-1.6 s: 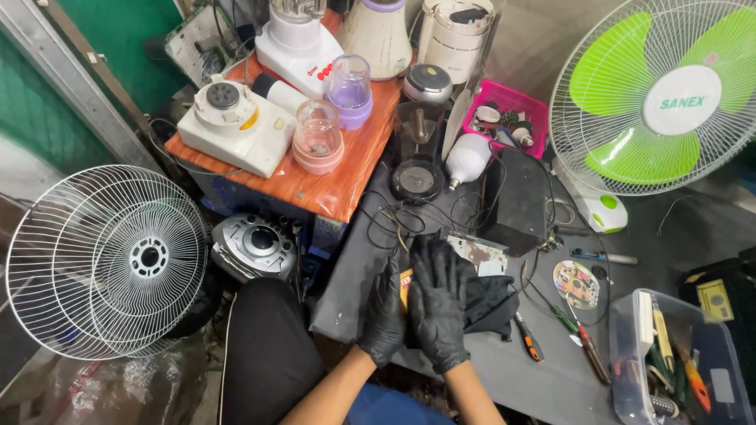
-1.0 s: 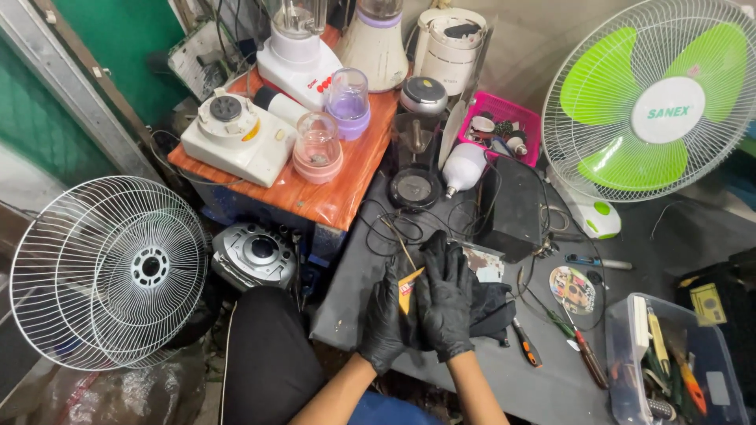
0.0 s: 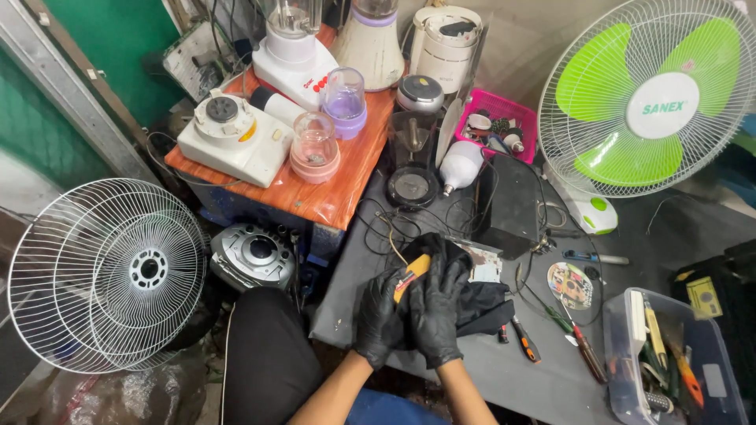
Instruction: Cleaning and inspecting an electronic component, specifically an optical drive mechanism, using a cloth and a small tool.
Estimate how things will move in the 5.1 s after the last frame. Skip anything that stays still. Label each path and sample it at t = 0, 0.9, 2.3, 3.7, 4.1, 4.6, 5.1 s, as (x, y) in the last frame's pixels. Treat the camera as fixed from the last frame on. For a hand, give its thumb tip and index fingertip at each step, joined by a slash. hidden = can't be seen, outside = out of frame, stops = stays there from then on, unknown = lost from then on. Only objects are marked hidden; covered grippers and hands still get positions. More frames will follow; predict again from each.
black cloth: (470, 295) (467, 296) (462, 292) (477, 301) (481, 307) (445, 308) (445, 311)
left hand: (411, 295)/(409, 273) (402, 293)/(400, 272) (396, 281)/(402, 263) (414, 311)/(417, 284) (419, 309)/(428, 297) (413, 310)/(392, 273) (422, 306)/(399, 267)
right hand: (416, 287)/(437, 257) (397, 305)/(414, 271) (405, 285)/(399, 258) (418, 287)/(414, 269) (444, 267)/(444, 252) (444, 268)/(444, 257) (452, 279)/(456, 256)

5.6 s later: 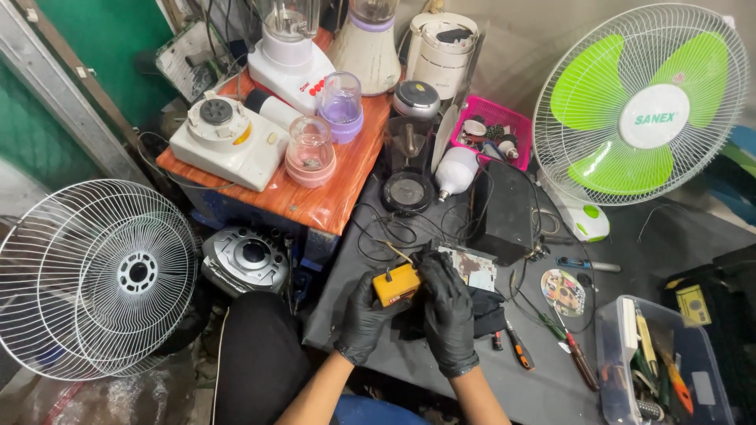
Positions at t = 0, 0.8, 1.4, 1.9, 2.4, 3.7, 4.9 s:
yellow handheld device with cord: (397, 284) (388, 287) (399, 285) (393, 291) (394, 292) (385, 294) (393, 302)
black cloth: (472, 307) (456, 299) (436, 297) (435, 294) (430, 295) (435, 294) (438, 299)
right hand: (436, 293)/(422, 267) (418, 290)/(411, 271) (456, 282)/(454, 269) (430, 294)/(422, 275) (439, 294)/(430, 273) (405, 320)/(401, 297) (421, 305)/(424, 282)

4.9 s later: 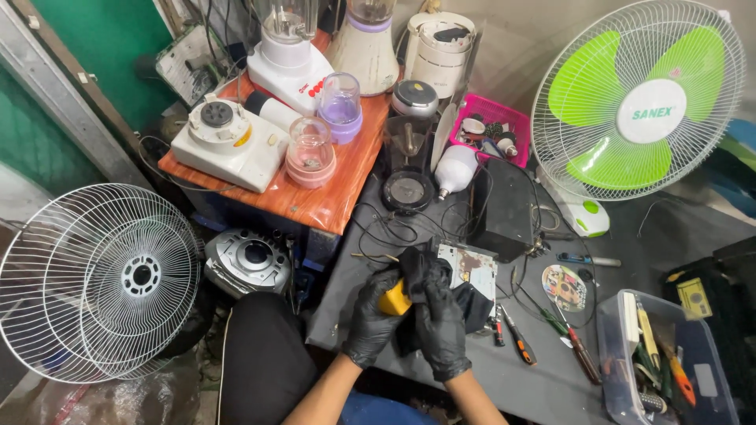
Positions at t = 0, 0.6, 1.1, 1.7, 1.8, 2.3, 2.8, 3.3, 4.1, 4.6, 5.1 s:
yellow handheld device with cord: (395, 299) (398, 299) (412, 305) (398, 294) (389, 297) (384, 296) (379, 291) (378, 296) (389, 298) (387, 299) (382, 298)
left hand: (412, 299)/(399, 274) (413, 302)/(399, 282) (422, 316)/(423, 301) (404, 302)/(376, 260) (402, 293)/(381, 262) (384, 287)/(377, 266) (379, 284)/(369, 265) (377, 287)/(368, 269) (384, 288)/(381, 270) (374, 281)/(380, 267) (366, 270)/(379, 254)
right hand: (423, 301)/(425, 279) (427, 296)/(425, 271) (442, 274)/(430, 269) (441, 286)/(450, 264) (432, 293)/(443, 262) (415, 301)/(410, 266) (411, 320)/(404, 285) (410, 323)/(401, 285) (419, 309)/(417, 272) (411, 309)/(403, 275) (408, 310)/(403, 275)

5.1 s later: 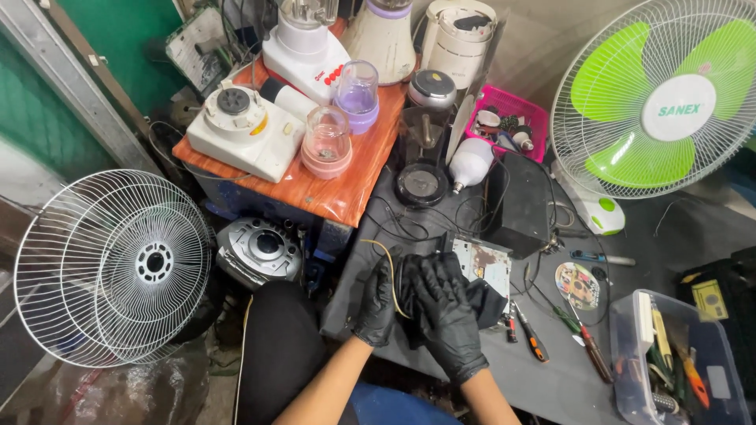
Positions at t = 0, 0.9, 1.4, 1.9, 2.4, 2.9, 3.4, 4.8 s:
yellow handheld device with cord: (395, 293) hidden hidden hidden (404, 306) (398, 302) hidden (451, 286)
black cloth: (449, 295) (456, 296) (452, 295) (451, 294) (454, 294) (448, 288) (449, 295) (470, 297)
left hand: (379, 264)/(393, 248) (388, 270)/(403, 254) (394, 267)/(397, 254) (390, 267)/(405, 253) (403, 276)/(412, 258) (403, 275)/(397, 247) (393, 270)/(392, 249) (456, 325)/(413, 258)
right hand: (422, 306)/(418, 271) (409, 313)/(402, 272) (414, 306)/(416, 269) (405, 318)/(402, 285) (411, 320)/(406, 283) (423, 313)/(424, 284) (408, 323)/(410, 290) (489, 300)/(501, 282)

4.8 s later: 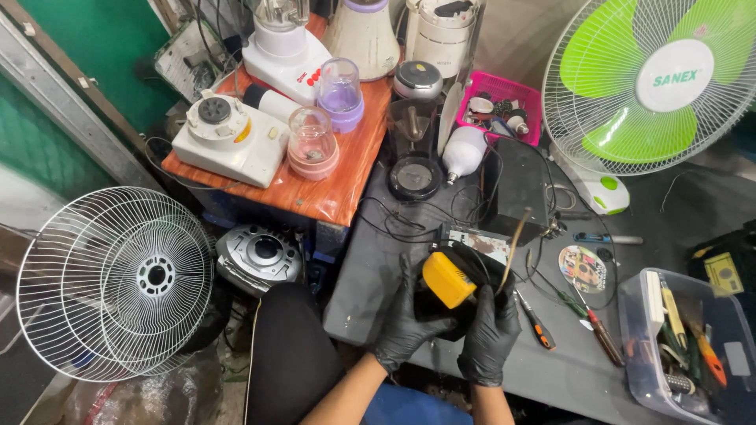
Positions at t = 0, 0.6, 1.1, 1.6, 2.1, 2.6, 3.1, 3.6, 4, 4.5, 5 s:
yellow handheld device with cord: (448, 280) (424, 275) (401, 265) (417, 296) (409, 302) (409, 316) hidden hidden hidden hidden (403, 290)
black cloth: (468, 289) (460, 310) (461, 308) (463, 293) (461, 291) (445, 296) (432, 296) (426, 296) (423, 292) (436, 298) (439, 301)
left hand: (455, 319)/(407, 254) (438, 299)/(402, 245) (419, 287)/(384, 240) (432, 306)/(424, 265) (423, 298)/(417, 263) (417, 293)/(414, 267) (398, 268)/(405, 266) (403, 278)/(399, 261) (396, 276)/(388, 258) (431, 301)/(418, 271) (421, 294)/(411, 266)
right hand: (487, 291)/(499, 272) (461, 293)/(461, 277) (513, 294)/(506, 279) (435, 295)/(445, 261) (430, 301)/(433, 266) (436, 304)/(441, 269) (430, 307)/(438, 270) (423, 307)/(431, 271) (428, 307)/(430, 275) (436, 299)/(449, 276) (456, 297)/(469, 278)

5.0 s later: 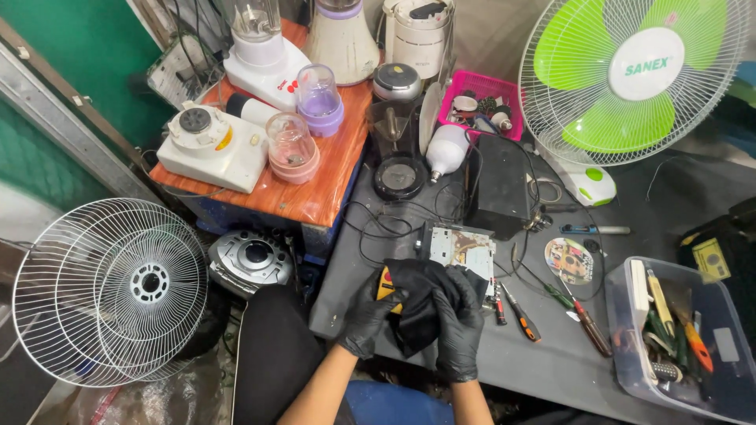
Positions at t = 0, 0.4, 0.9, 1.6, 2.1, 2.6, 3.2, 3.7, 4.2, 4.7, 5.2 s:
yellow handheld device with cord: (387, 289) (387, 300) (387, 306) (405, 295) (390, 298) (381, 293) (378, 292) (394, 297) hidden hidden hidden
black cloth: (422, 299) (429, 294) (431, 298) (432, 302) (422, 301) (418, 304) (414, 300) (415, 292) (416, 286) (435, 285) (416, 285)
left hand: (405, 292)/(395, 265) (411, 305)/(397, 264) (408, 304)/(396, 276) (435, 299)/(423, 268) (404, 295)/(392, 272) (397, 292)/(388, 274) (392, 289)/(383, 273) (389, 288)/(390, 275) (345, 293)/(347, 281) (343, 303)/(342, 292) (406, 281)/(395, 272)
right hand: (439, 294)/(451, 274) (418, 301)/(411, 269) (413, 301)/(407, 277) (444, 296)/(450, 269) (435, 301)/(438, 276) (436, 302)/(436, 276) (429, 298)/(430, 269) (415, 277)/(426, 251) (397, 280)/(402, 248) (386, 295)/(383, 263) (417, 282)/(431, 250)

